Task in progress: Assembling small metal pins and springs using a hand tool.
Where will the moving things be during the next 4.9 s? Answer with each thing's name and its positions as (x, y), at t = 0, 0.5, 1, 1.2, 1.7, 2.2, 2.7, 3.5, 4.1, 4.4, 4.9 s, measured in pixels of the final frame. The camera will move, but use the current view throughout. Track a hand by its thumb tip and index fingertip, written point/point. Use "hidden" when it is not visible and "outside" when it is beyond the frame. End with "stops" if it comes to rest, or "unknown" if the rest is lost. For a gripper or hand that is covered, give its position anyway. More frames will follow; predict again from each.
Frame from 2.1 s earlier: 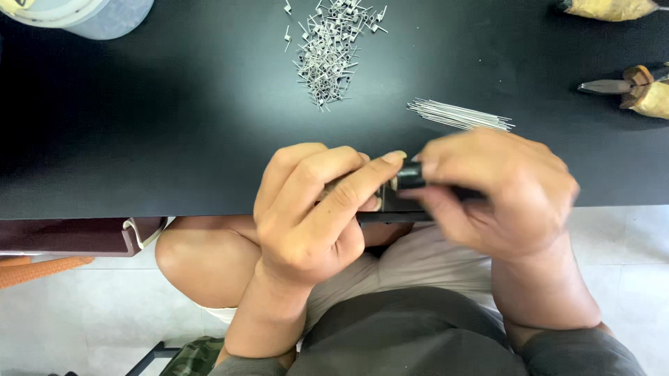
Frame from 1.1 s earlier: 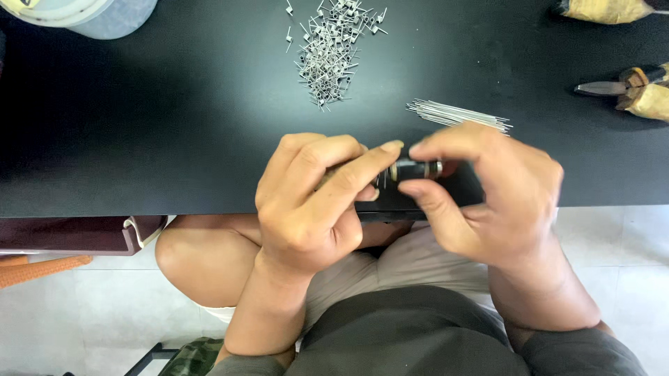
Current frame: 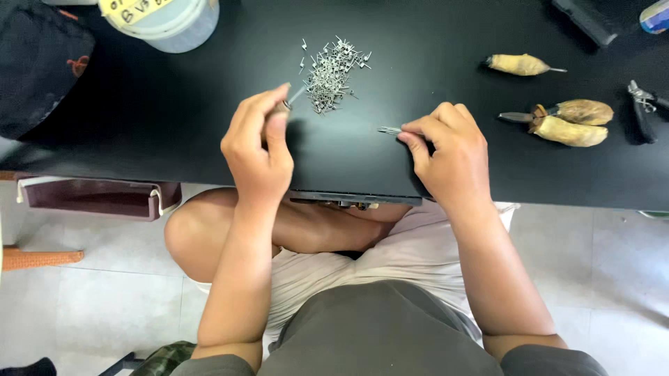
tan-handled coiling rod tool: (284, 107) (293, 93) (329, 188) (339, 210) (364, 227) (363, 229) (350, 224) (339, 241) (330, 219) (340, 215) (358, 209)
black cylindrical winding tool: hidden hidden hidden hidden hidden (467, 195) (423, 224) (414, 231) (401, 215) (396, 211) (388, 203)
thin metal spring wire: hidden hidden (384, 178) (375, 221) (390, 239) (400, 179) (374, 183) (370, 209) (368, 227) (368, 218) (368, 203)
left hand: (279, 108)/(288, 89) (279, 85)/(302, 84) (329, 186)/(348, 158) (344, 210)/(370, 178) (371, 237)/(400, 196) (358, 210)/(392, 205) (344, 218)/(372, 202) (351, 218)/(393, 207) (342, 208)/(378, 192) (332, 199)/(372, 194) (332, 199)/(363, 187)
right hand: (401, 129)/(406, 131) (409, 108)/(416, 119) (387, 173)/(392, 180) (376, 215)/(381, 224) (408, 225)/(398, 237) (441, 206)/(442, 180) (439, 199)/(422, 230) (431, 218)/(428, 243) (396, 255)/(392, 169) (413, 200)/(422, 217) (405, 201)/(418, 210)

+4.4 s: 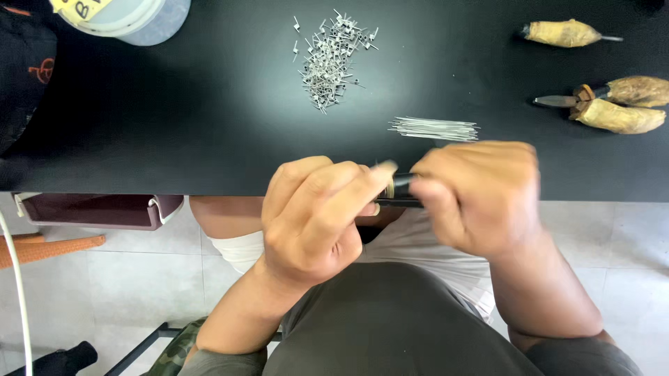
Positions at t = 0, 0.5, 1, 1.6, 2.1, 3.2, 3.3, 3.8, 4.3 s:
tan-handled coiling rod tool: (349, 192) (367, 186) (364, 178) (314, 139) (281, 113) (333, 128) (336, 130) (350, 135) (352, 136)
black cylindrical winding tool: (405, 185) (397, 178) (394, 172) (463, 125) (462, 191) stops
thin metal spring wire: (377, 195) (377, 181) (376, 171) hidden hidden hidden hidden hidden hidden
left hand: (341, 177)/(381, 171) (341, 177)/(372, 164) (355, 167)/(357, 194) (317, 130)/(311, 131) (291, 104)/(292, 83) (330, 144)/(355, 96) (334, 146)/(364, 104) (353, 150)/(380, 116) (359, 147)/(384, 119)
right hand: (423, 177)/(432, 196) (415, 179)/(428, 190) (408, 157)/(419, 194) (447, 110)/(457, 102) (487, 91)/(494, 80) (406, 138)/(427, 87) (405, 141)/(427, 92) (415, 138)/(414, 122) (429, 135)/(433, 121)

